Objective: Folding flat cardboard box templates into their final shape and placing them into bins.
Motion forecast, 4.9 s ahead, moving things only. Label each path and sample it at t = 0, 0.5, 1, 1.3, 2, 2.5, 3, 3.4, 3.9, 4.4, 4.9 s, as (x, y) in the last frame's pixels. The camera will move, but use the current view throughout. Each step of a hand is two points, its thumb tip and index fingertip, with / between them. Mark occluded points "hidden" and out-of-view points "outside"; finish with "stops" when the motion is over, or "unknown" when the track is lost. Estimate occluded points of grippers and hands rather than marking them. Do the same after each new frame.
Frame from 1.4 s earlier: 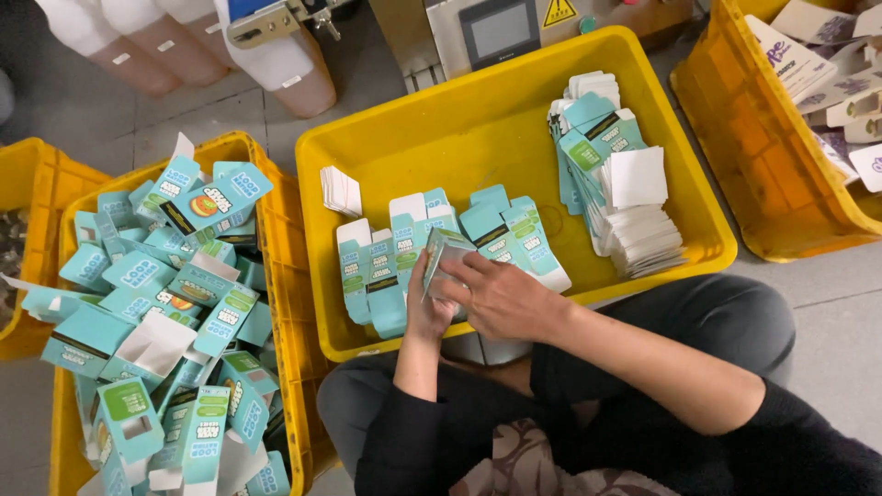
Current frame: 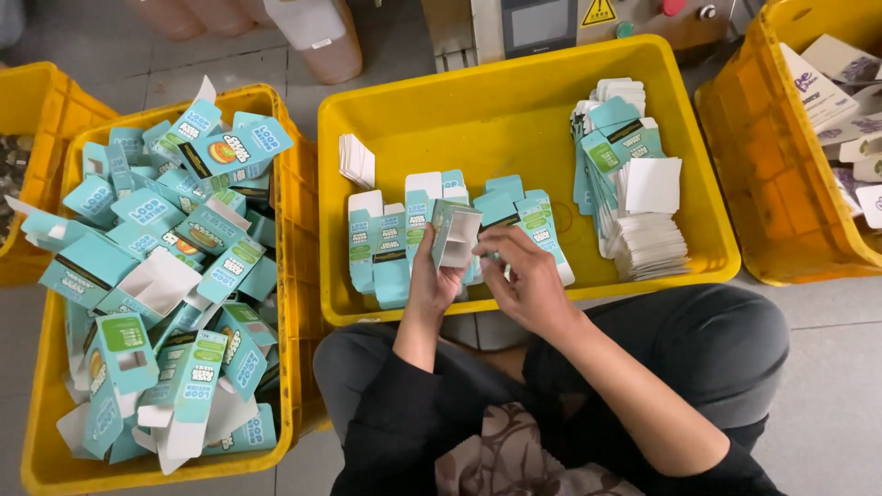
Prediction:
teal printed cardboard box: (456, 234) (443, 236) (444, 229) (439, 228) outside (156, 191) (180, 191) stops
teal printed cardboard box: (456, 193) (456, 193) (456, 193) (456, 193) (456, 193) (456, 193) (456, 193) (495, 229) (495, 235) (514, 263) (524, 279)
left hand: (426, 215)/(452, 224) (419, 216)/(444, 223) (417, 211)/(439, 216) (405, 210)/(420, 212) (5, 320)/outside (167, 217)/(132, 171) (410, 231)/(398, 201) (501, 259)/(502, 247) (512, 257)/(468, 217) (495, 237)/(455, 237) (495, 266)/(488, 240)
right hand: (482, 262)/(467, 249) (435, 313)/(432, 258) (439, 280)/(437, 236) (450, 276)/(439, 234) (555, 284)/(545, 259) (551, 286)/(540, 261) (533, 245)/(544, 217) (529, 249)/(568, 216) (501, 286)/(498, 252) (510, 258)/(509, 221) (526, 249)/(513, 234)

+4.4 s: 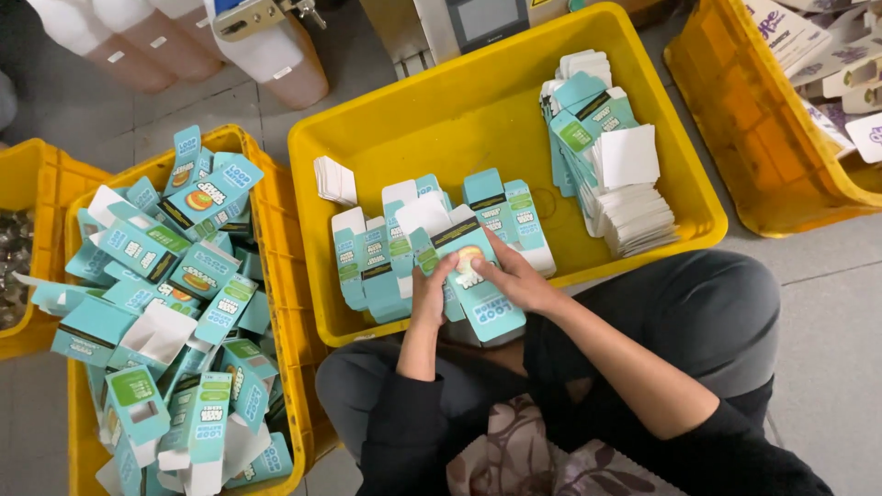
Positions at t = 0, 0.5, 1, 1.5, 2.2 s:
teal printed cardboard box: (469, 267) (481, 281) (473, 274) stops
left hand: (461, 241)/(430, 245) (465, 269)/(457, 244) (504, 297)/(452, 241) (503, 286)/(446, 234) (504, 296)/(455, 240)
right hand: (474, 260)/(472, 224) (493, 248)/(479, 235) (487, 253)/(490, 239) (485, 254)/(487, 233) (488, 247)/(474, 236)

